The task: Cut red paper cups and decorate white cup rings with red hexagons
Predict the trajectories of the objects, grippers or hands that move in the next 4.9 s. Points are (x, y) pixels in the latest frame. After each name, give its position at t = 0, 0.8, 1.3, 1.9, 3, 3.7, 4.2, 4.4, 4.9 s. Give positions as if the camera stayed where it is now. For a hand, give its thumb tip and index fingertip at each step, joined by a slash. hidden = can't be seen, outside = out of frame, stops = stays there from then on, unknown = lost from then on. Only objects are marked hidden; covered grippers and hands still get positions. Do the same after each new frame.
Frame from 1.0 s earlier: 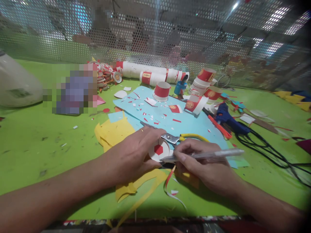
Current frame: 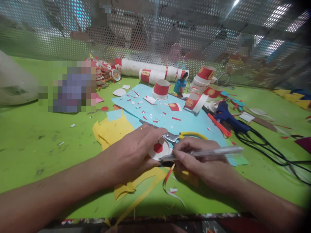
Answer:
white cup base with red hexagon: (158, 148) (165, 152) (166, 142) (157, 142) stops
clear silver pen: (203, 153) (205, 149) (211, 147) (227, 146) (202, 145) (200, 147) stops
left hand: (160, 157)/(169, 137) (166, 166)/(178, 138) (162, 154)/(172, 128) (155, 152)/(160, 124) (157, 153)/(161, 124) (158, 153)/(162, 126) stops
right hand: (177, 154)/(177, 162) (178, 144)/(174, 140) (175, 144)/(180, 140) (194, 133)/(182, 138) (176, 141)/(174, 151) (172, 145)/(173, 150) stops

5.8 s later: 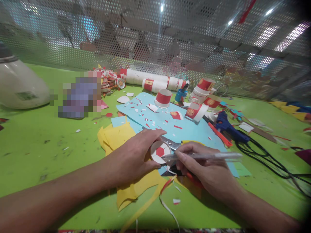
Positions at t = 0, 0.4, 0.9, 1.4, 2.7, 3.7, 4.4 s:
white cup base with red hexagon: (160, 152) (160, 152) (160, 152) (161, 152) (170, 153) (169, 153) (169, 156)
left hand: (162, 160)/(166, 135) (162, 160)/(167, 135) (162, 161)/(167, 135) (163, 159)/(169, 136) (166, 165)/(175, 138) (165, 166)/(176, 142) (168, 170)/(178, 145)
right hand: (177, 153)/(177, 160) (177, 156)/(177, 164) (176, 155)/(177, 163) (177, 157)/(177, 165) (175, 157)/(174, 147) (177, 156)/(176, 154) (178, 153)/(176, 154)

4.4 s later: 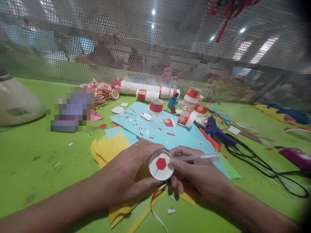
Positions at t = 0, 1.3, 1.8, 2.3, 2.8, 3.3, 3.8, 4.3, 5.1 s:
white cup base with red hexagon: (161, 164) (155, 156) (152, 158) (152, 159) stops
clear silver pen: (193, 159) (191, 159) (208, 156) (200, 165) (195, 170) (193, 169) stops
left hand: (161, 179)/(168, 153) (156, 168)/(159, 144) (152, 170)/(158, 151) (154, 171)/(157, 154) (153, 170)/(155, 156) stops
right hand: (169, 161)/(168, 162) (169, 157)/(166, 156) (192, 143)/(176, 151) (167, 168)/(167, 168) (166, 169)/(161, 172) stops

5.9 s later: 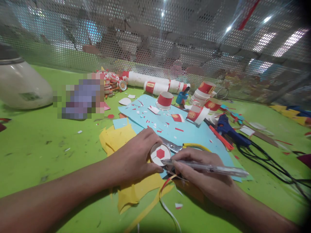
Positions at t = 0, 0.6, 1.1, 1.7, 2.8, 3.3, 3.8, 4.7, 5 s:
white cup base with red hexagon: (160, 154) (161, 154) (161, 154) (161, 154) (163, 155) (163, 154) (171, 159) (162, 152) (162, 155)
clear silver pen: (205, 168) (205, 168) (205, 167) (205, 168) (204, 168) (232, 155) (212, 157) (232, 155) (212, 159)
left hand: (161, 166)/(162, 151) (162, 166)/(163, 150) (161, 165)/(163, 151) (165, 165)/(166, 150) (164, 163)/(168, 152) (160, 164)/(168, 147) (170, 171)/(179, 151) (164, 164)/(170, 143) (163, 167)/(171, 150)
right hand: (175, 164)/(171, 168) (176, 165)/(172, 170) (175, 164)/(171, 168) (175, 166)/(173, 173) (175, 167)/(171, 172) (198, 138)/(189, 141) (181, 153)/(179, 148) (199, 143)/(189, 142) (186, 153)/(178, 159)

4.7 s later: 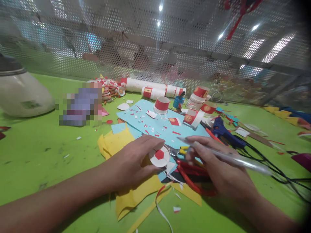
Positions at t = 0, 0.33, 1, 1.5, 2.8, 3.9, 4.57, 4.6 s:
clear silver pen: (224, 156) (206, 161) (201, 165) (201, 166) (200, 166) (200, 166) (199, 169) (199, 169)
left hand: (161, 167)/(167, 147) (161, 171)/(168, 153) (160, 172)/(166, 155) stops
right hand: (193, 146)/(185, 145) (182, 156)/(174, 162) (175, 163)/(177, 169) (175, 164)/(176, 170) (175, 166)/(176, 172) (175, 165)/(175, 170) (175, 167)/(175, 175) (175, 168)/(175, 175)

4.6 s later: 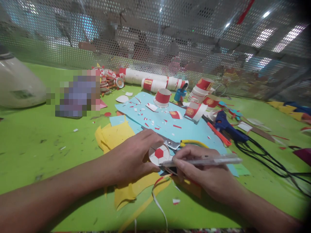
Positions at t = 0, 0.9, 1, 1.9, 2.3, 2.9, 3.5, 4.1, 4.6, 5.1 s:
white cup base with red hexagon: (159, 154) (160, 154) (160, 154) (160, 155) (160, 154) (162, 155) (168, 153) (167, 158) (165, 152) (167, 154)
clear silver pen: (201, 162) (201, 162) (201, 162) (201, 162) (201, 162) (209, 154) (209, 154) (210, 159) stops
left hand: (162, 165)/(164, 148) (162, 166)/(166, 149) (162, 166)/(166, 149) (162, 166)/(168, 150) (161, 166)/(167, 149) (164, 170)/(170, 144) (167, 168)/(177, 146) (167, 172)/(183, 145) (165, 166)/(175, 145) (167, 168)/(182, 147)
right hand: (175, 161)/(176, 168) (176, 162)/(175, 170) (175, 162)/(175, 170) (175, 161)/(176, 169) (175, 161)/(174, 169) (185, 143)/(179, 141) (177, 155)/(176, 147) (178, 154)/(179, 149) (176, 156)/(180, 153) (176, 158)/(181, 153)

